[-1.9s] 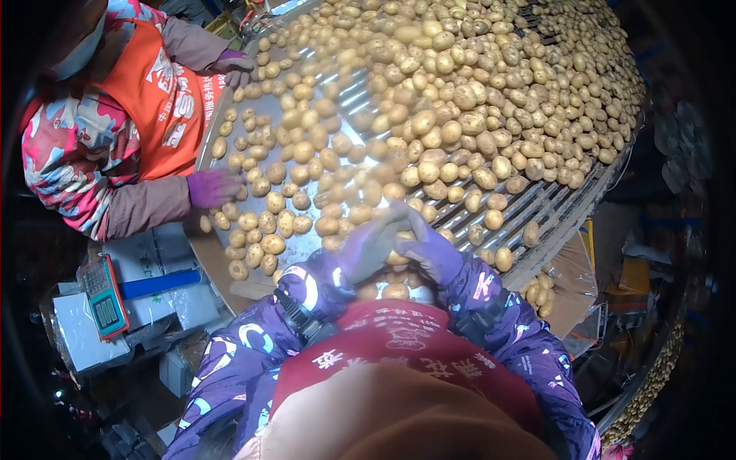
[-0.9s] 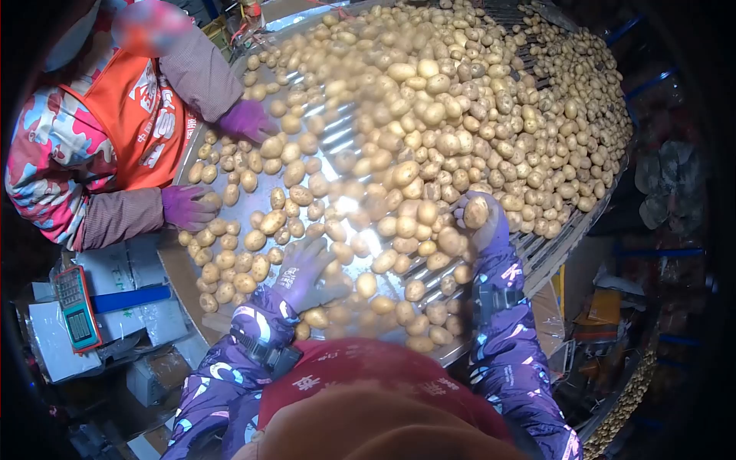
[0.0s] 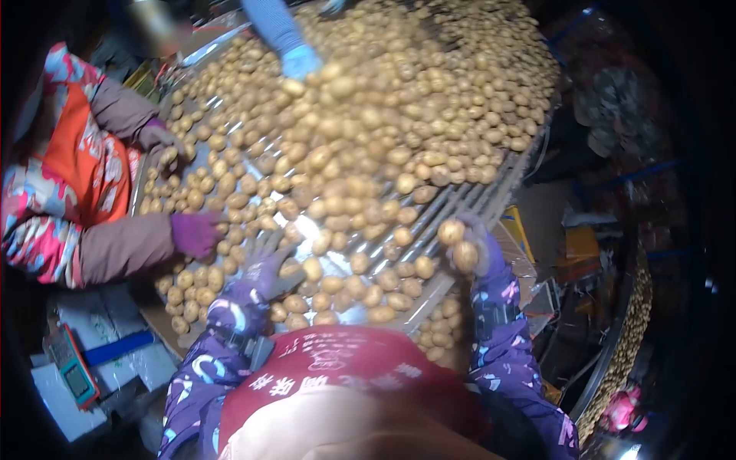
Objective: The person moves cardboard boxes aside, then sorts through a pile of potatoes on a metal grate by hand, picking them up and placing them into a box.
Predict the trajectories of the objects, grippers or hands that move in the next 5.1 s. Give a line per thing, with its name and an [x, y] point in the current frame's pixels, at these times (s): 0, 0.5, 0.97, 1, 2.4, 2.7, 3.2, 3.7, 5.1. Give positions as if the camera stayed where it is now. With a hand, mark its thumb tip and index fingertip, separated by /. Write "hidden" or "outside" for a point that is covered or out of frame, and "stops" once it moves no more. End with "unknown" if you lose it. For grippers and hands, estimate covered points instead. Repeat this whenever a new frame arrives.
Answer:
large tan potato: hidden hidden hidden hidden [415, 216] [398, 232] [297, 269] [300, 269] hidden
left hand: [298, 275]/[294, 245] [289, 280]/[284, 251] [299, 271]/[294, 237] [296, 268]/[289, 235] [257, 284]/[249, 257] [279, 281]/[273, 253] [309, 284]/[302, 246] [288, 261]/[310, 262] [300, 283]/[294, 246]
right hand: [464, 233]/[458, 217] [402, 221]/[413, 191] [321, 279]/[311, 244] [325, 288]/[314, 254] [422, 205]/[415, 194] [404, 228]/[393, 206] [302, 268]/[290, 248] [295, 291]/[291, 243] [418, 285]/[410, 278]

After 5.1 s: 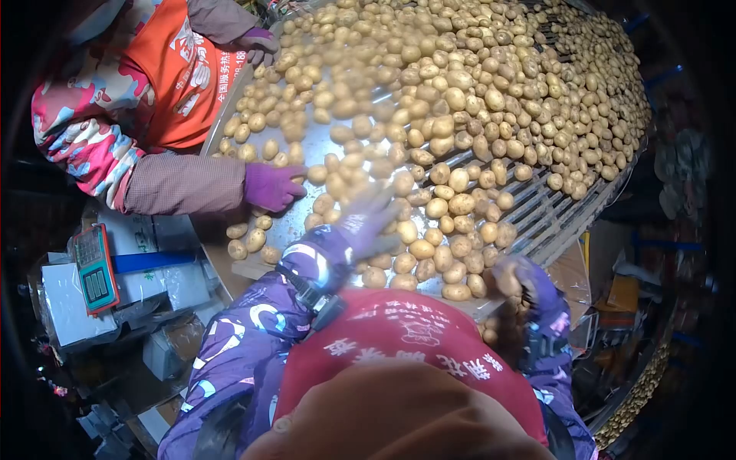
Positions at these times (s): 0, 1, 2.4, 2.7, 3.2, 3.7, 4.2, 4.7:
small brown potato: hidden hidden [485, 192] [452, 203] [532, 293] hidden hidden hidden
left hand: [398, 238]/[402, 199] [309, 233]/[295, 204] [378, 227]/[381, 198] [329, 213]/[332, 191] [338, 256]/[342, 231] [327, 256]/[332, 241] [326, 250]/[330, 245] [427, 202]/[434, 188]
right hand: [511, 273]/[501, 264] [431, 276]/[419, 247] [483, 190]/[478, 180] [467, 207]/[456, 197] [538, 280]/[530, 271] [426, 275]/[416, 265] [428, 268]/[421, 260] [497, 268]/[492, 253]

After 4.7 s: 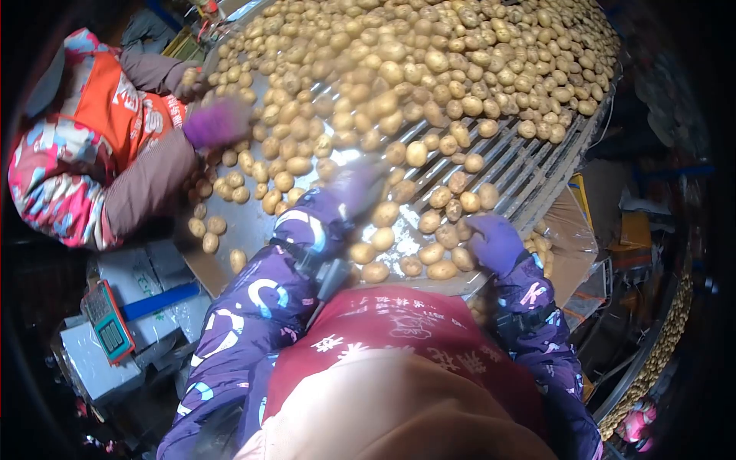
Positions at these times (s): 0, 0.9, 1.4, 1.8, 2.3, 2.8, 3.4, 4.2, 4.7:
small oblong yellow potato: hidden [363, 189] [327, 198] [325, 201] [326, 185] [407, 194] hidden hidden hidden
small yellow potato: hidden hidden hidden [442, 173] [432, 132] [424, 189] [417, 212] [406, 247] [447, 272]
left hand: [381, 185]/[386, 170] [373, 201]/[379, 187] [327, 181]/[350, 184] [351, 206]/[351, 184] [337, 180]/[335, 161] [418, 190]/[415, 164] [326, 104]/[329, 96] [395, 240]/[399, 195] [416, 201]/[419, 163]
right hand: [476, 237]/[469, 222] [433, 172]/[433, 165] [435, 184]/[436, 177] [435, 173]/[431, 165] [425, 138]/[417, 133] [401, 206]/[406, 171] [410, 199]/[404, 182] [378, 261]/[388, 196] [452, 241]/[436, 223]

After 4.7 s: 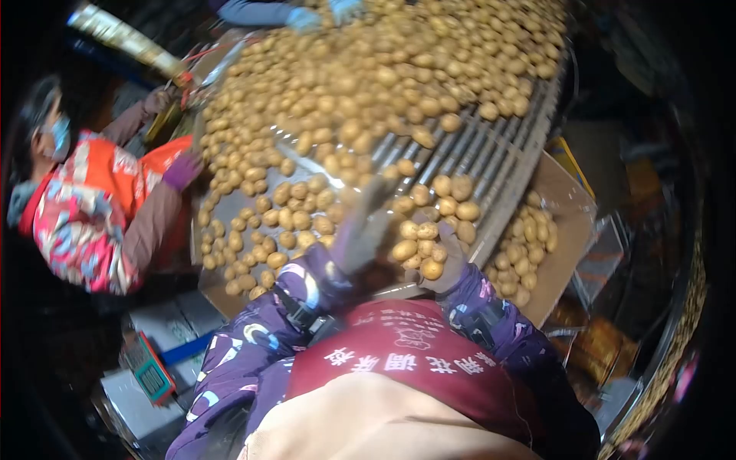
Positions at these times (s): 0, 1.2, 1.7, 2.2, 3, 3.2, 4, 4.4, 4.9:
brown spotted potato: hidden hidden hidden hidden [345, 218] [344, 239] hidden hidden hidden
left hand: [387, 213]/[385, 180] [394, 249]/[403, 215] [303, 274]/[304, 251] [310, 275]/[306, 249] [339, 256]/[326, 230] [357, 256]/[342, 228] [328, 192]/[320, 171] [287, 165]/[283, 157] [368, 245]/[374, 229]
right hand: [429, 239]/[414, 227] [539, 389]/[546, 387] [412, 232]/[427, 200] [426, 273]/[427, 241] [347, 236]/[342, 213] [339, 251]/[344, 232] [430, 164]/[439, 140] [372, 226]/[366, 208] [355, 220]/[358, 225]

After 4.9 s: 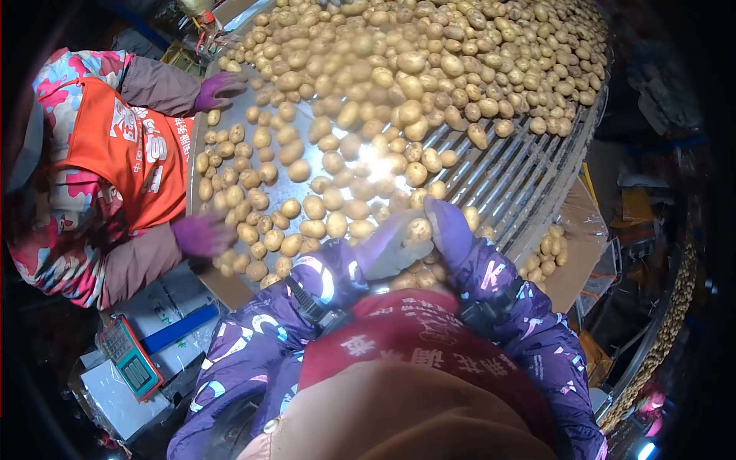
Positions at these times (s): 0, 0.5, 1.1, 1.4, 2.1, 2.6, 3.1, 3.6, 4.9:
tan spotted potato: [419, 230] [402, 228] hidden hidden hidden hidden hidden hidden hidden
left hand: [427, 241]/[430, 224] [391, 210]/[416, 221] [378, 207]/[378, 198] [376, 244]/[378, 214] [301, 287]/[299, 268] [323, 279]/[325, 265] [312, 287]/[301, 271] [308, 288]/[301, 271] [416, 307]/[431, 292]
right hand: [417, 211]/[413, 217] [465, 206]/[461, 192] [493, 186]/[496, 170] [438, 252]/[441, 220] [416, 185]/[423, 151] [389, 270]/[367, 249] [393, 269]/[378, 232] [411, 278]/[396, 248] [491, 240]/[492, 236]

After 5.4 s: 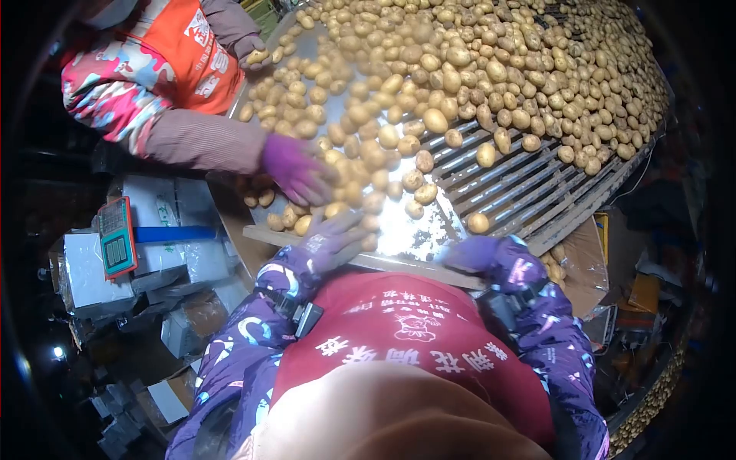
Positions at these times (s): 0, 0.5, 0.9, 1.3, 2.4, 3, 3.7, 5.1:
oblong tan potato: hidden hidden hidden hidden hidden [386, 157] [530, 258] hidden
small dark brown potato: hidden hidden hidden hidden [440, 139] [449, 192] [528, 281] hidden
left hand: [359, 250]/[368, 237] [382, 178]/[388, 156] [344, 189]/[343, 165] [347, 194]/[349, 168] [400, 176]/[400, 167] [386, 148]/[399, 159] [423, 200]/[428, 183] [398, 194]/[406, 186]
right hand: [452, 266]/[451, 263] [426, 183]/[437, 149] [436, 137]/[457, 103] [417, 202]/[406, 191] [456, 152]/[446, 131] [437, 169]/[419, 160] [532, 264]/[524, 235] [520, 140]/[535, 126]

